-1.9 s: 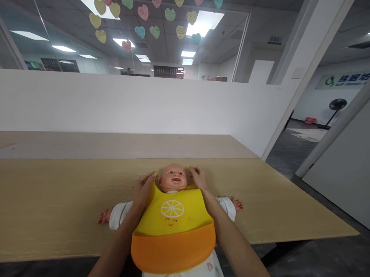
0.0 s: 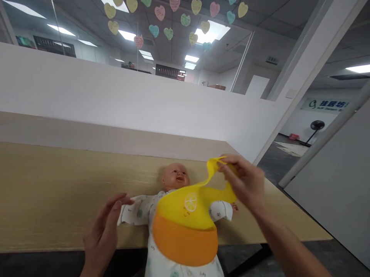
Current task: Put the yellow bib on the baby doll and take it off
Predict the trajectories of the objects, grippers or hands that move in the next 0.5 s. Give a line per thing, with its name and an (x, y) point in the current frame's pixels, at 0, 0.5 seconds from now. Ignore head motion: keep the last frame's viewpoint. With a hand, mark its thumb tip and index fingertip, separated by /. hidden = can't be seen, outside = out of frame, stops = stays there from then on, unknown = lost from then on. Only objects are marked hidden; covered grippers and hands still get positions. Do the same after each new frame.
yellow bib with orange pocket: (188, 218) (266, 167)
left hand: (120, 206)/(127, 202) (144, 222)/(143, 230)
right hand: (220, 166)/(219, 164) (267, 122)/(269, 121)

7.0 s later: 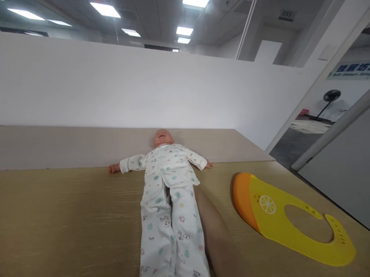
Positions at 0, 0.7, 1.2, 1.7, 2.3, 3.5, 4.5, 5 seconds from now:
yellow bib with orange pocket: (277, 213) (277, 213) (277, 213) (277, 213) (277, 213) (277, 213) (270, 208) outside
baby doll in white pajamas: (169, 178) (171, 196) stops
left hand: (183, 153)/(181, 146) outside outside outside outside outside unknown

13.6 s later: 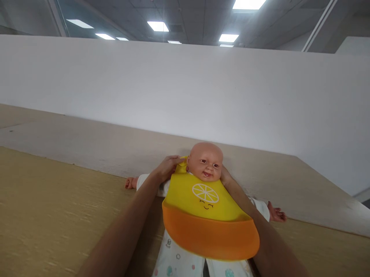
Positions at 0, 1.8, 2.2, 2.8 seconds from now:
left hand: (187, 160)/(186, 164) (188, 162)/(184, 165) (190, 156)/(183, 160) (183, 159)/(187, 156)
right hand: (205, 161)/(200, 162) (208, 159)/(202, 162) (211, 162)/(209, 162) (210, 163)/(207, 161)

